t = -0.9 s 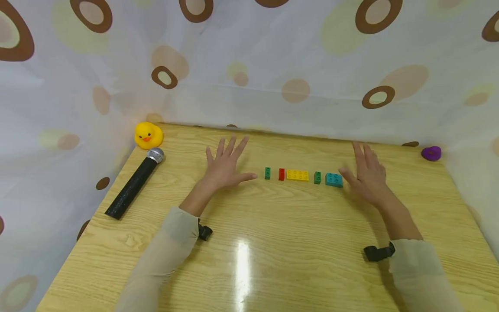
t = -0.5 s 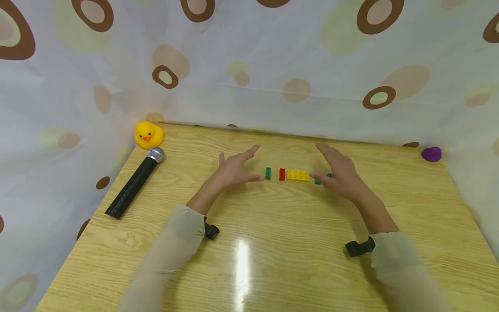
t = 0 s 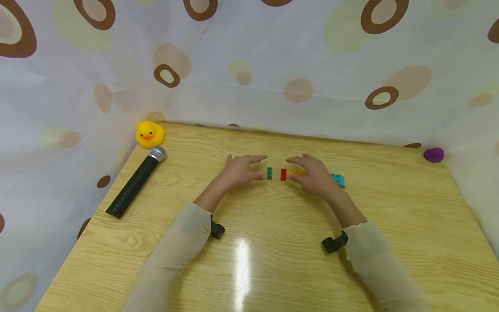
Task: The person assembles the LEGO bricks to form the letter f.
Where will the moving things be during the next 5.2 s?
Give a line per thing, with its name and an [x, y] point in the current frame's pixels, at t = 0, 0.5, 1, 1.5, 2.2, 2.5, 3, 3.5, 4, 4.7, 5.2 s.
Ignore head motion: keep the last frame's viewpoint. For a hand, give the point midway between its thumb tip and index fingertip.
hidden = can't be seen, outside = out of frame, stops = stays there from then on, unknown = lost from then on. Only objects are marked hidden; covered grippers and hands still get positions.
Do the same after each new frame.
small green LEGO brick: [270, 173] [270, 173] [270, 172] [275, 175] [278, 176] [279, 176] [279, 176] [279, 178] [279, 178] hidden hidden
left hand: [272, 166] [274, 169] [275, 170] [279, 174] [281, 174] stops

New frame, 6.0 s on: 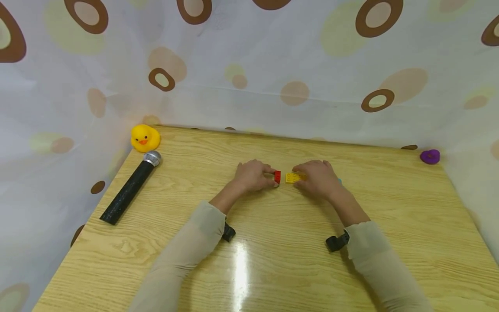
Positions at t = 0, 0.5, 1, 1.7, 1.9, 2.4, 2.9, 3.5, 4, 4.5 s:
long yellow LEGO brick: [294, 178] [294, 170] [283, 173] [281, 173] [282, 173] [281, 174] [281, 175] [282, 174] [281, 174] [278, 173]
small green LEGO brick: hidden hidden hidden hidden hidden hidden hidden [317, 181] [307, 167] [282, 167]
right hand: [298, 176] [297, 170] [286, 172] [283, 173] [284, 173] [284, 173] [293, 166] [319, 179] [310, 166] [287, 166]

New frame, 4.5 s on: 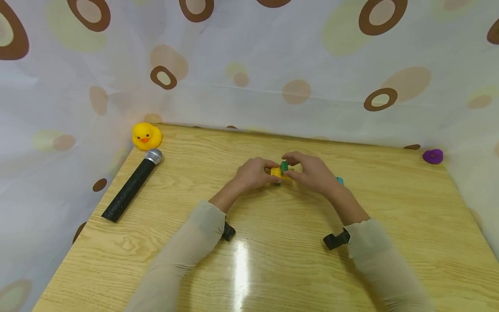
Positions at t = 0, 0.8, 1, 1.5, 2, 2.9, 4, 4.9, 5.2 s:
turquoise LEGO brick: [339, 181] [339, 181] [339, 181] [339, 181] [337, 182] [335, 183] [301, 166] [285, 168] [285, 167]
right hand: [288, 165] [283, 170] [282, 170] [283, 169] [299, 159] [333, 178] [302, 164] [286, 166] [286, 166]

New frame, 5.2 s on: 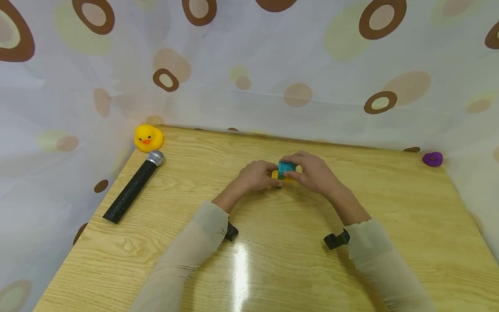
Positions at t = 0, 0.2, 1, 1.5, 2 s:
long yellow LEGO brick: [281, 177] [282, 177] [282, 177] [287, 169] [293, 170]
small green LEGO brick: [281, 176] [281, 176] [281, 176] [287, 166] [291, 164]
turquoise LEGO brick: [287, 168] [287, 168] [288, 169] [292, 159] [298, 158]
left hand: [286, 176] [286, 175] [285, 175] [293, 168] [297, 159]
right hand: [287, 168] [287, 167] [288, 168] [298, 158] [304, 157]

